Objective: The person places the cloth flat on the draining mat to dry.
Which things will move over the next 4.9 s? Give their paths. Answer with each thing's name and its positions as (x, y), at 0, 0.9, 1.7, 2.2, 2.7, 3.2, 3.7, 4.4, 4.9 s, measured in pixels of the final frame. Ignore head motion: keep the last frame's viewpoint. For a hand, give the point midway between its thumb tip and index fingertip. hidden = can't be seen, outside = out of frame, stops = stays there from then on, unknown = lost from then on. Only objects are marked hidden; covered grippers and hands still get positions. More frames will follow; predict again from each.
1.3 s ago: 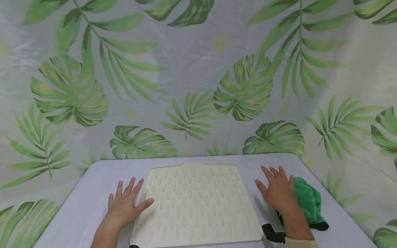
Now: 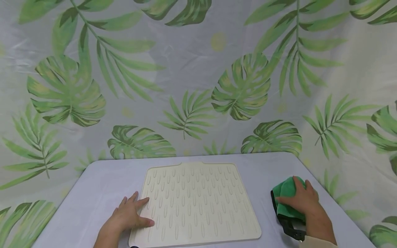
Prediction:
green cloth with black trim: (293, 197) (291, 198) (289, 201) (288, 202) (290, 195) (292, 190) (293, 184) (283, 178) (264, 176)
right hand: (287, 186) (286, 190) (283, 194) (285, 194) (294, 186) (297, 180) (299, 175) (290, 170) (271, 168)

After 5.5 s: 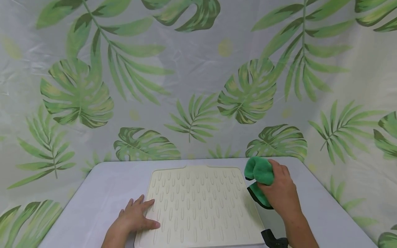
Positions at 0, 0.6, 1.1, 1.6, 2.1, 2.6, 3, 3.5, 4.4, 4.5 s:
green cloth with black trim: (260, 179) (248, 180) (239, 183) (231, 187) (225, 190) (219, 191) (213, 197) (209, 201) stops
right hand: (265, 170) (253, 172) (244, 176) (236, 179) (228, 183) (224, 184) (217, 190) (212, 196) (213, 207) (213, 208)

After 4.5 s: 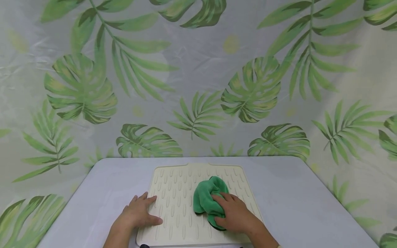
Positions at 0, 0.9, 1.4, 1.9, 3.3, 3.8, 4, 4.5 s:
left hand: (163, 207) (164, 203) (172, 198) (187, 196) (201, 198) (203, 199) (204, 200) (206, 203)
right hand: (215, 206) (218, 198) (244, 199) (238, 202) (226, 198) (224, 198) stops

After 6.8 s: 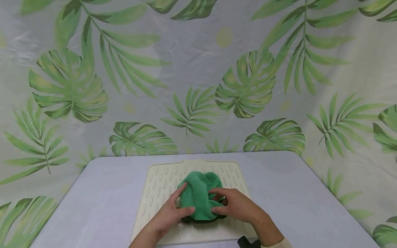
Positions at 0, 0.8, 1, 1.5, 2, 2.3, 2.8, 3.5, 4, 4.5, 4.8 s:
left hand: (193, 193) (191, 191) (194, 195) (193, 198) (193, 197) (194, 199) (199, 201) stops
right hand: (212, 199) (223, 203) (225, 202) (222, 198) (218, 195) (213, 202) (202, 211) (201, 206) (201, 201) stops

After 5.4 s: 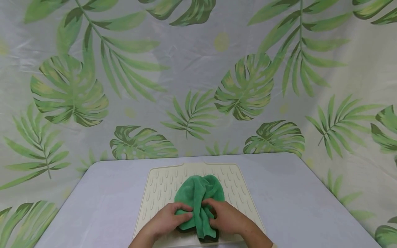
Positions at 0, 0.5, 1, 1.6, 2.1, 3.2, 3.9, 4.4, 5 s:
left hand: (196, 212) (188, 221) (183, 222) (178, 222) (175, 223) (167, 220) (168, 197) (171, 198) (178, 200)
right hand: (206, 211) (219, 203) (226, 200) (233, 198) (235, 197) (228, 194) (221, 194) (221, 192) (220, 196)

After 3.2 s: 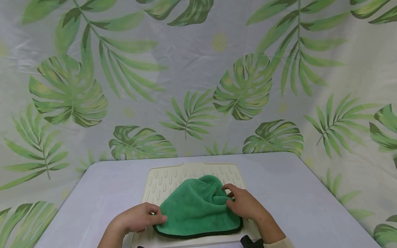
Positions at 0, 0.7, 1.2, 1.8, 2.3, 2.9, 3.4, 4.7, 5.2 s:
left hand: (166, 219) (167, 196) (171, 198) (177, 200) (174, 204) (164, 202) (161, 198) (175, 193) (168, 187)
right hand: (227, 194) (220, 194) (220, 192) (220, 196) (220, 188) (232, 178) (234, 179) (222, 183) (226, 181)

